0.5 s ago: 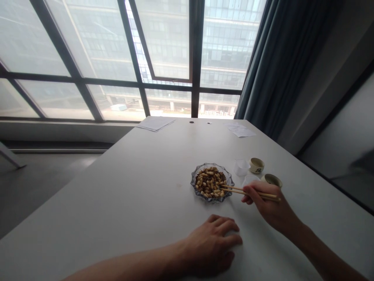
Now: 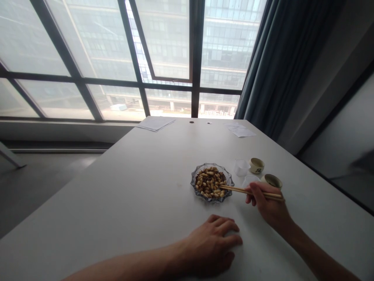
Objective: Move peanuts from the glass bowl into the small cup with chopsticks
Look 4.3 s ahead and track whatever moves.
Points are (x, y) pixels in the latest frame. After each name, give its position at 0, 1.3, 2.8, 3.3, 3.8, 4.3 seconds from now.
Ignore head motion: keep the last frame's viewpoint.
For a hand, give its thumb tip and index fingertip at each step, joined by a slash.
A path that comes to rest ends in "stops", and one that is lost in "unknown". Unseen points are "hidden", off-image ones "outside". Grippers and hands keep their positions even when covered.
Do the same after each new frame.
pair of wooden chopsticks: (251, 192) hidden (240, 178) (245, 181) (247, 180) (252, 183)

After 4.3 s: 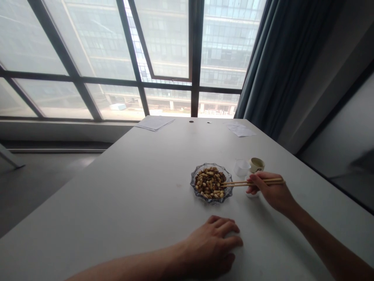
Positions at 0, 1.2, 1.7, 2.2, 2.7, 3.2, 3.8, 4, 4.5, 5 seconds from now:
pair of wooden chopsticks: (253, 183) (250, 185) (276, 179) (337, 209) (301, 200) (248, 192) (246, 197) (247, 197) (243, 204) (247, 203)
right hand: (248, 173)/(247, 183) (255, 176)/(251, 182) (287, 171)/(280, 177) (346, 203)/(331, 209) (309, 194)/(293, 195) (244, 186)/(242, 196) (243, 192)/(238, 200) (243, 192)/(240, 202) (238, 199)/(234, 207) (240, 195)/(239, 208)

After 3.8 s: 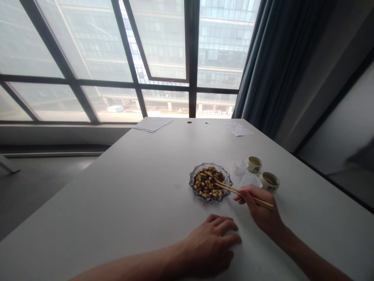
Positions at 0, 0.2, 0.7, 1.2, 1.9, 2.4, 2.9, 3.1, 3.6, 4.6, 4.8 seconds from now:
pair of wooden chopsticks: (244, 195) (245, 196) (240, 202) (245, 201) (251, 192) (320, 192) (331, 207) (323, 203) (245, 178) (242, 178) (242, 179)
right hand: (240, 190)/(236, 199) (240, 191)/(238, 201) (235, 198)/(231, 206) (238, 194)/(236, 206) (253, 181)/(244, 192) (336, 184)/(314, 192) (332, 194)/(317, 199) (314, 187)/(303, 191) (230, 170)/(241, 187) (226, 172)/(238, 188) (226, 173)/(238, 190)

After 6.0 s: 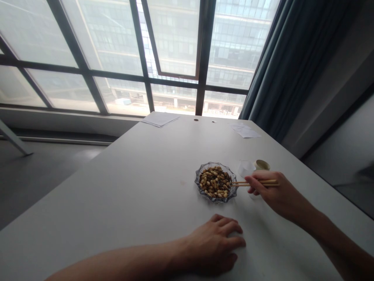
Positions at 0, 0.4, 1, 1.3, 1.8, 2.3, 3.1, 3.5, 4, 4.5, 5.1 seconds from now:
pair of wooden chopsticks: (255, 183) (259, 184) (313, 204) (342, 215) (285, 184) (254, 177) (250, 178) (249, 173) (257, 174) (251, 175) (248, 179)
left hand: (240, 260)/(244, 247) (239, 260)/(245, 248) (238, 259)/(245, 248) (236, 258)/(244, 248) (236, 259)/(244, 248) (240, 260)/(243, 249) (242, 256)/(242, 250) (239, 252)/(242, 248) (238, 252)/(241, 248) (238, 255)/(240, 250) (237, 255)/(240, 250)
right hand: (243, 176)/(250, 192) (248, 174)/(248, 185) unknown

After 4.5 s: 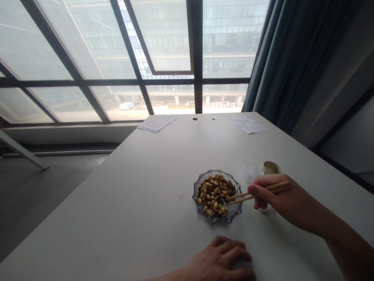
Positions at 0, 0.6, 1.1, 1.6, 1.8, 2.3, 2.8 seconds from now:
pair of wooden chopsticks: (258, 193) (253, 200) (269, 193) outside outside (280, 213) (267, 212)
left hand: outside/(250, 275) outside/(251, 275) outside/(251, 273) outside/(249, 272) outside/(249, 271) outside/(250, 272) (246, 280)/(249, 273)
right hand: (242, 187)/(254, 203) (236, 191)/(249, 213) (253, 176)/(260, 203) outside outside/(373, 217) (274, 205)/(266, 218) (260, 206)/(261, 222)

